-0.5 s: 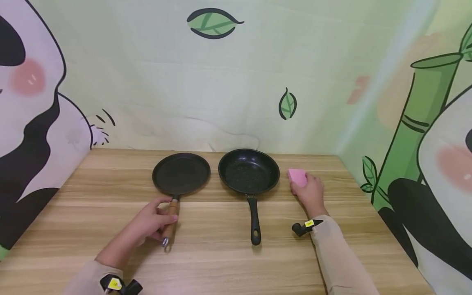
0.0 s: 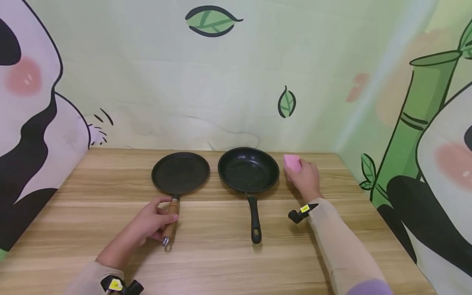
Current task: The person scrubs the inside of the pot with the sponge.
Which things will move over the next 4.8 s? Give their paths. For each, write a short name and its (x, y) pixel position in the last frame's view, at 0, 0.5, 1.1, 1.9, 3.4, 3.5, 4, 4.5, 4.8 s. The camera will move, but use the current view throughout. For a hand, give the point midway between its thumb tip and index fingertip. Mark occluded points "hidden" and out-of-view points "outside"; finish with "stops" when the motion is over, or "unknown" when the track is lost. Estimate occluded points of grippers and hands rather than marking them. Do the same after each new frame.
pink sponge: (293, 165) (265, 147) (219, 148) (186, 163) (192, 169) (192, 170) (192, 177) (192, 180) (194, 177)
right hand: (287, 162) (261, 148) (220, 149) (191, 163) (194, 168) stops

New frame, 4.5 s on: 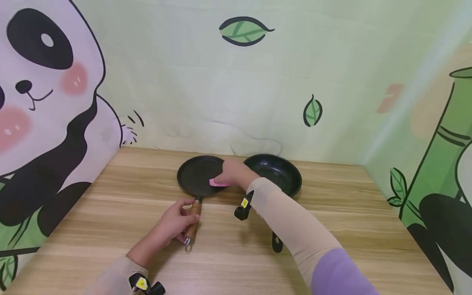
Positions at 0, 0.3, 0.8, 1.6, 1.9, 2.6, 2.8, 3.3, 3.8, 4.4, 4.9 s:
pink sponge: (215, 183) (217, 180) (216, 179) (214, 186) (218, 183) (225, 178) (225, 181) (217, 186) (211, 187) (198, 186) (192, 182)
right hand: (218, 175) (218, 172) (218, 171) (216, 177) (219, 174) (224, 176) (225, 178) (220, 182) (212, 184) (202, 184) (195, 181)

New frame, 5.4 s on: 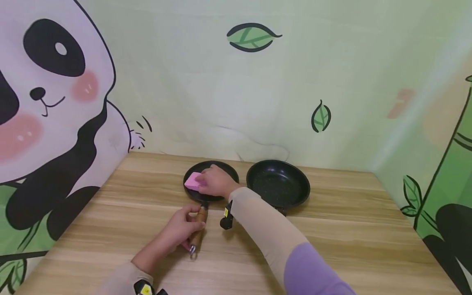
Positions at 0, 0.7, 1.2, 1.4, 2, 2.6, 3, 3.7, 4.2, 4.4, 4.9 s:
pink sponge: (194, 181) (194, 175) (194, 179) (195, 182) (197, 185) (195, 184) (194, 182) (198, 175) (208, 170) (213, 169) (221, 171)
right hand: (197, 181) (197, 174) (197, 178) (198, 180) (198, 184) (197, 180) (197, 179) (202, 172) (211, 167) (215, 166) (223, 168)

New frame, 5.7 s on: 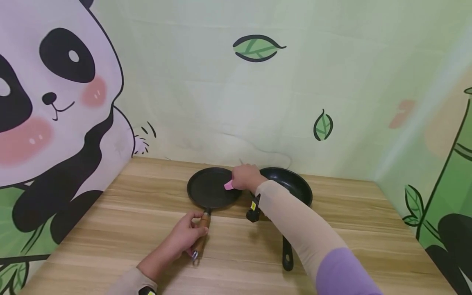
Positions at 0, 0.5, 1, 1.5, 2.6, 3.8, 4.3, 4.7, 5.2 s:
pink sponge: (230, 184) (231, 185) (230, 181) (231, 195) (221, 176) (208, 175) (200, 179) (197, 189) (202, 194)
right hand: (230, 181) (233, 181) (231, 176) (233, 187) (223, 174) (209, 174) (202, 177) (199, 187) (203, 192)

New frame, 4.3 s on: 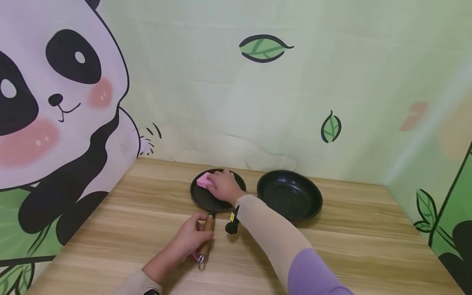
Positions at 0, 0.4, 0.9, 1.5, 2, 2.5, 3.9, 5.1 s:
pink sponge: (205, 180) (202, 190) (207, 196) (208, 179) (204, 189) (202, 189) (206, 195) (210, 196)
right hand: (206, 179) (204, 188) (208, 193) (208, 179) (205, 189) (204, 189) (209, 194) (213, 194)

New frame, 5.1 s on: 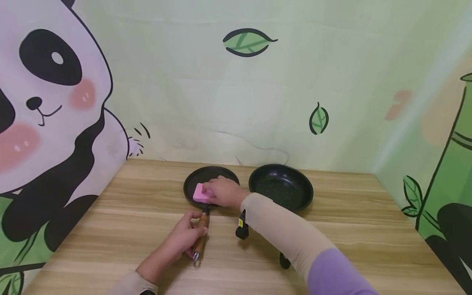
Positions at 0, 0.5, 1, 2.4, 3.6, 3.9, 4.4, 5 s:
pink sponge: (202, 193) (212, 184) (205, 190) (193, 190) (212, 188) (214, 183) (208, 179) (206, 179)
right hand: (205, 192) (213, 184) (206, 190) (196, 190) (214, 190) (217, 185) (213, 179) (210, 177)

